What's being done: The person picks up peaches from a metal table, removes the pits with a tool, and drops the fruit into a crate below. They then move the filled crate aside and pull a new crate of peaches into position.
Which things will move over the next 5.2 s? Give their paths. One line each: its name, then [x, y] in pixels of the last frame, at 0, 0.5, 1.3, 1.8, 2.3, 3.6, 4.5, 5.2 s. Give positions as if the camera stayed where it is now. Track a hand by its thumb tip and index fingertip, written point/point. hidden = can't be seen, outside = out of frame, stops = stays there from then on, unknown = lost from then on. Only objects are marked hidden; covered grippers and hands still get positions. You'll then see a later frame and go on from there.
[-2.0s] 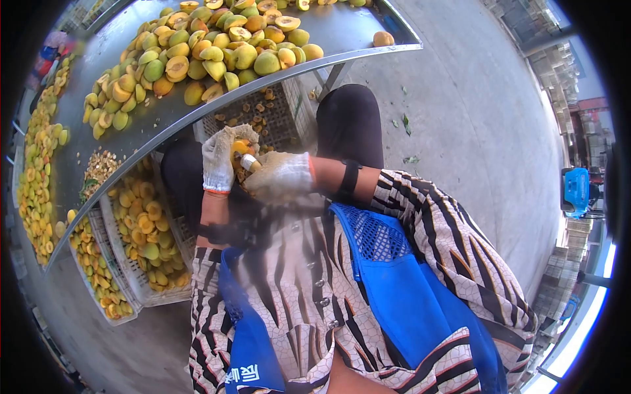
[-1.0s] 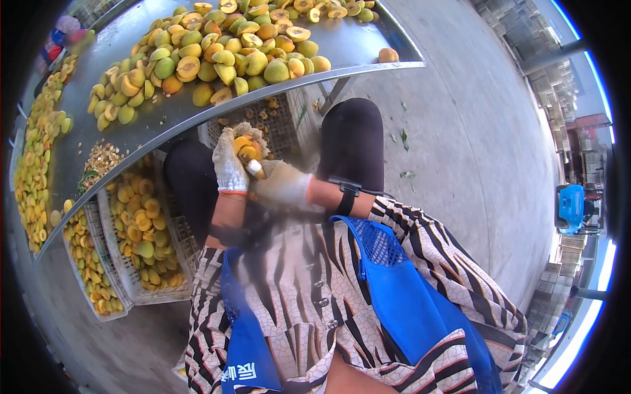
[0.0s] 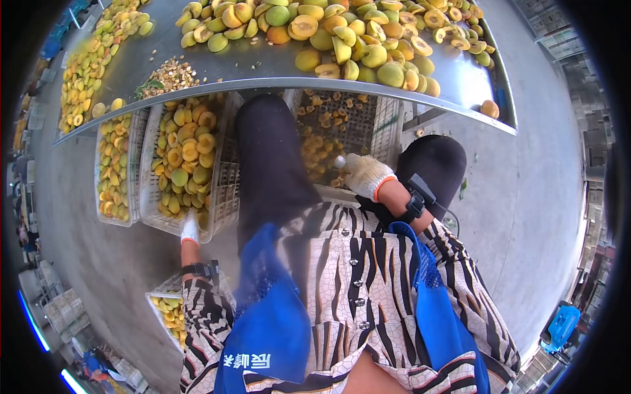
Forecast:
metal pitting tool: [341, 163] [355, 143] [336, 115] [331, 141] [339, 159] [378, 153] [339, 138] [351, 163]
yellow-orange peach half: [308, 60] [308, 60] [304, 101] [324, 123] [331, 139] hidden hidden hidden
yellow peach half: [321, 39] [321, 39] [321, 39] [321, 39] [321, 39] [302, 30] [320, 129] [343, 144]
left hand: [190, 207]/[188, 206] [289, 55]/[278, 46] [283, 72]/[313, 76] [308, 90]/[333, 102] [321, 98]/[347, 128] [305, 29]/[295, 16] [297, 89]/[327, 97] [342, 99]/[363, 135]
right hand: [343, 176]/[348, 168] [352, 154]/[360, 147] [338, 132]/[345, 125] [330, 161]/[333, 150] [333, 173]/[333, 179] [363, 165]/[361, 165] [342, 158]/[345, 144] [341, 185]/[340, 182]

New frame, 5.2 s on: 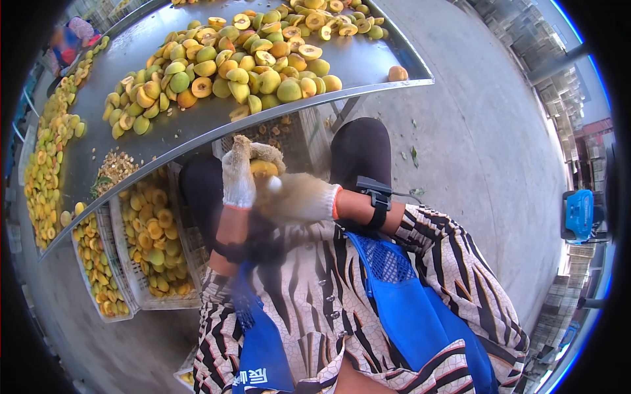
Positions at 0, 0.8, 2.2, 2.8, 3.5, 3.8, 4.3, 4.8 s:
metal pitting tool: [274, 184] [296, 179] [257, 144] [271, 166] [270, 188] [280, 193] [289, 171] [288, 157]
yellow peach half: [262, 171] [202, 190] hidden hidden hidden hidden hidden hidden
yellow-green peach half: [240, 92] [240, 92] [231, 136] [257, 149] [259, 173] [266, 173] hidden hidden
left hand: [238, 137]/[272, 156] [183, 168]/[199, 171] [200, 119]/[228, 113] [232, 137]/[255, 129] [239, 141]/[265, 159] [252, 141]/[272, 158] [142, 220]/[132, 219] [242, 92]/[215, 86]
right hand: [273, 206]/[274, 204] [298, 198]/[300, 197] [259, 161]/[259, 146] [265, 182]/[261, 174] [275, 209]/[270, 211] [287, 210]/[281, 211] [294, 180]/[294, 172] [296, 171]/[297, 163]

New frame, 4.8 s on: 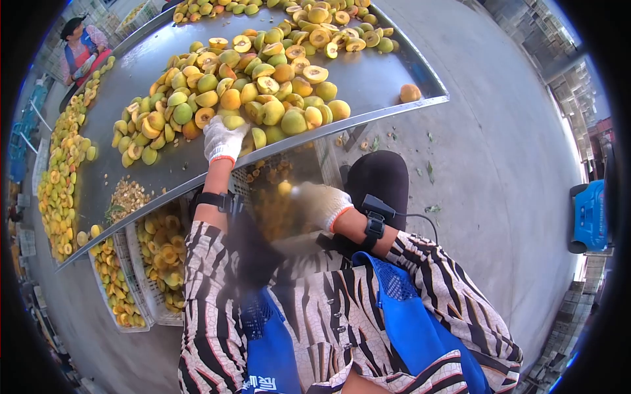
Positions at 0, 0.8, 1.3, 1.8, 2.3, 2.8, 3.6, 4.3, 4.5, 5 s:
metal pitting tool: [295, 191] [281, 198] [276, 194] [293, 199] [287, 211] [277, 217] [288, 227] [280, 220] [276, 223] [275, 224]
large yellow-green peach half: [234, 122] [233, 199] [262, 201] [242, 211] [257, 211] [262, 218] [275, 226] [267, 218] [264, 222] [264, 217]
peach pit with yellow flesh: [285, 187] [271, 187] [269, 180] [286, 187] hidden hidden hidden hidden hidden hidden
left hand: [245, 126]/[217, 119] [205, 186]/[230, 175] [248, 198]/[261, 189] [216, 195]/[236, 190] [266, 204]/[259, 195] [235, 196]/[263, 198] [249, 198]/[277, 208] [236, 200]/[265, 197] [237, 196]/[263, 199] [241, 191]/[264, 194]
right hand: [302, 206]/[304, 197] [279, 214]/[286, 204] [259, 213]/[259, 203] [286, 213]/[296, 204] [299, 220]/[299, 212] [283, 235]/[282, 223] [301, 246]/[301, 230] [282, 236]/[286, 231] [280, 240]/[285, 234] [273, 244]/[274, 236]

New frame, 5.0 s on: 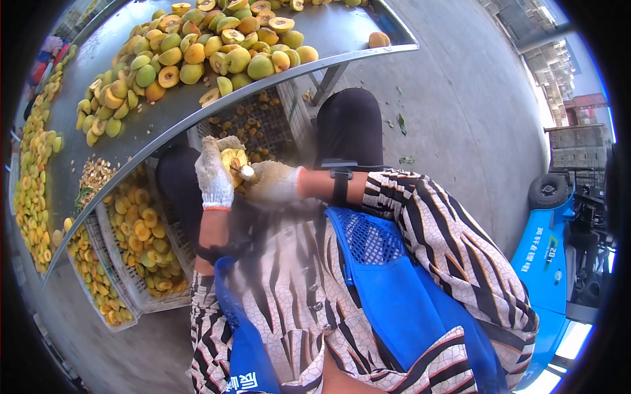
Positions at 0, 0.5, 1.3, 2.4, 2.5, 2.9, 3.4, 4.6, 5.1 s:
metal pitting tool: [246, 172] [242, 165] [247, 175] [246, 178] [251, 176] [246, 161] hidden [245, 139] [240, 152]
large yellow-green peach half: [234, 164] [230, 157] [240, 161] [212, 155] [185, 165] hidden hidden hidden hidden
yellow peach half: [209, 97] [209, 97] [209, 97] [209, 97] [209, 97] [209, 97] [209, 97] [192, 135] [221, 150]
peach pit with yellow flesh: hidden hidden hidden [235, 172] [240, 173] [235, 155] hidden hidden hidden
left hand: [207, 138]/[232, 141] [201, 139]/[221, 130] [222, 142]/[238, 138] [185, 146]/[203, 134] [156, 161]/[170, 146] [136, 225]/[127, 219] [256, 137]/[253, 123] [174, 121]/[190, 115] [204, 133]/[219, 122]
right hand: [246, 194]/[246, 187] [237, 188]/[236, 183] [246, 196]/[247, 191] [246, 191]/[248, 180] [252, 186]/[254, 175] [252, 171]/[253, 165] [264, 160]/[262, 159] [246, 151]/[251, 142] [257, 157]/[250, 151]

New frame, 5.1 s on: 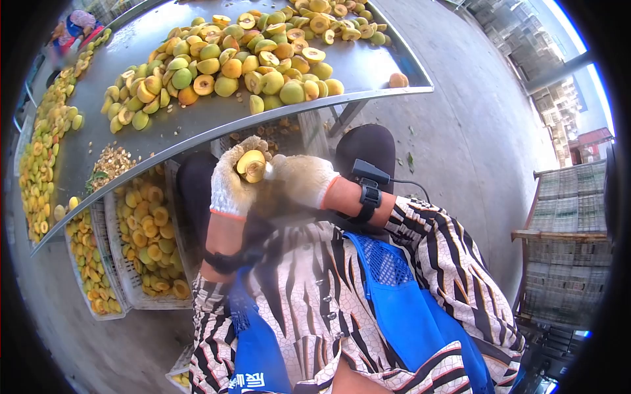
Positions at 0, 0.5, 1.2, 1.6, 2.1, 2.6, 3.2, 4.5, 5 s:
metal pitting tool: [267, 170] [279, 157] [282, 180] [284, 187] [277, 179] [264, 171] [255, 178] [301, 138] [309, 107]
yellow peach half: [251, 165] [268, 162] [268, 178] [273, 183] [268, 173] [252, 162] [239, 168] hidden hidden
yellow-green peach half: [256, 104] [256, 104] [256, 104] [256, 104] [256, 104] [256, 104] [256, 104] [258, 95] [271, 107]
left hand: [237, 146]/[253, 139] [258, 154]/[269, 141] [248, 153]/[272, 156] [253, 155]/[277, 163] [251, 146]/[274, 160] [226, 137]/[255, 139] [217, 138]/[245, 146] [263, 100]/[256, 83] [270, 113]/[266, 87]
right hand: [283, 178]/[276, 172] [267, 173]/[277, 161] [286, 198]/[289, 185] [290, 205]/[289, 191] [285, 197]/[284, 186] [256, 191]/[258, 194] [257, 205]/[262, 204] [294, 148]/[297, 147] [292, 117]/[296, 112]

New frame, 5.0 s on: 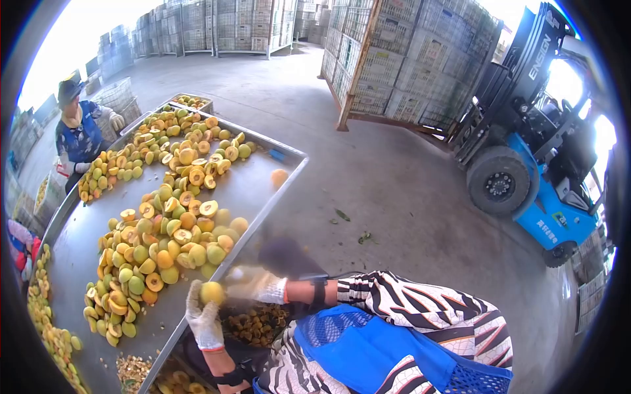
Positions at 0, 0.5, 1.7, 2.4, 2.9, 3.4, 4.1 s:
metal pitting tool: [235, 275] [216, 296] [236, 318] [230, 324] [238, 334] [244, 333] [231, 313]
yellow-green peach half: [211, 294] [203, 307] [226, 322] [214, 326] [223, 333] [223, 330] hidden
left hand: [214, 302]/[198, 283] [180, 306]/[193, 293] [203, 312]/[217, 306] [184, 323]/[203, 309] [194, 320]/[220, 317] [191, 318]/[214, 320] [159, 327]/[146, 321]
right hand: [229, 292]/[230, 283] [218, 308]/[215, 300] [250, 318]/[244, 314] [240, 344]/[240, 340] [247, 350]/[251, 346] [254, 345]/[255, 342] [236, 326]/[236, 323]

